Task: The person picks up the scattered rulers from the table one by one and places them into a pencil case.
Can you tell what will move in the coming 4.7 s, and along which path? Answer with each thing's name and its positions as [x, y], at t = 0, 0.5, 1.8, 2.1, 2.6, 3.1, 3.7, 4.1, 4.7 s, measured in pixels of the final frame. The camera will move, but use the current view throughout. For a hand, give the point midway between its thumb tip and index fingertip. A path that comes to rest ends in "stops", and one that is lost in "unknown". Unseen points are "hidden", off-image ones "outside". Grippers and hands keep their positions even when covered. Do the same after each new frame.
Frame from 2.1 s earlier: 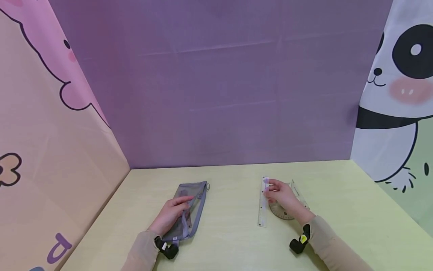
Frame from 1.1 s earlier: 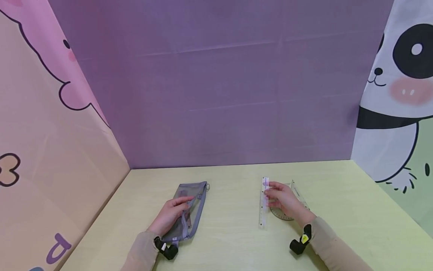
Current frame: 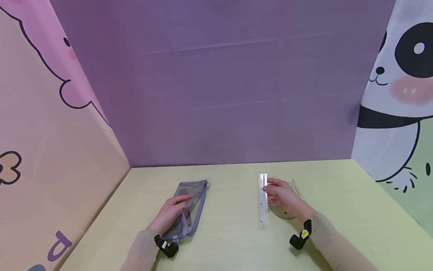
clear straight ruler: [263, 199] [258, 198] [232, 200] [224, 201] [211, 202] [205, 203] [197, 205] [195, 207] hidden
right hand: [256, 183] [251, 181] [225, 186] [218, 187] [207, 190] [201, 192] [195, 194] stops

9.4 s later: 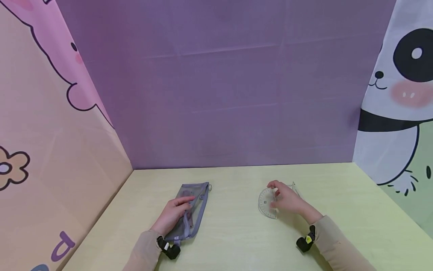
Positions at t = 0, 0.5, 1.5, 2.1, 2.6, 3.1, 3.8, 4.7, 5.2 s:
clear semicircular protractor: [269, 203] [269, 200] [270, 199] [269, 198] [267, 198] [263, 196] [255, 193] [240, 194] [224, 196]
right hand: [261, 194] [261, 191] [262, 190] [263, 188] [261, 188] [256, 186] [249, 183] [234, 184] [220, 186]

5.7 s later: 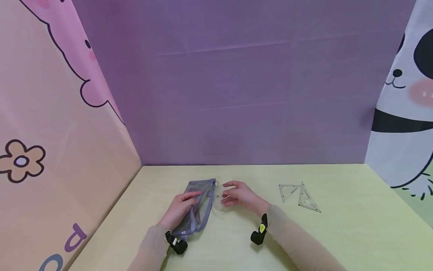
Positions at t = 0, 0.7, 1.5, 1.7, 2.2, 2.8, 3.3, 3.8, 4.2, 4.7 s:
clear semicircular protractor: [221, 197] [209, 200] [202, 205] [202, 206] hidden hidden hidden hidden hidden hidden
right hand: [217, 188] [207, 190] [202, 191] [202, 191] [205, 190] [241, 179] [264, 177] [276, 183] [270, 187] [274, 189]

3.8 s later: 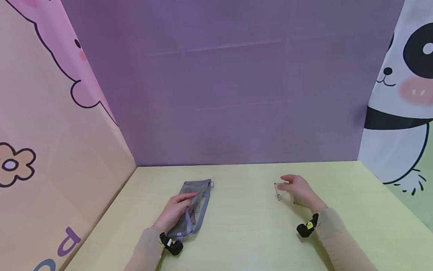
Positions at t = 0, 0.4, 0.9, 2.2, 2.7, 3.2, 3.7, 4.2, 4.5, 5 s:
clear isosceles triangle ruler: [281, 190] [274, 192] [274, 191] [273, 188] [275, 187] [274, 186] [272, 184] stops

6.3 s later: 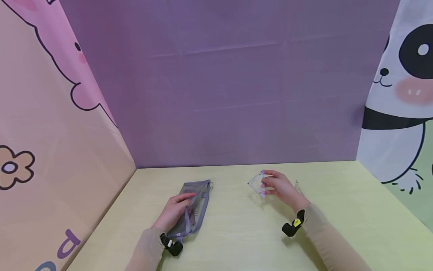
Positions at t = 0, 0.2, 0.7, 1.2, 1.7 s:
clear isosceles triangle ruler: [258, 184] [255, 185] [251, 187] [240, 189] [229, 193]
right hand: [253, 175] [252, 176] [246, 178] [238, 181] [226, 185]

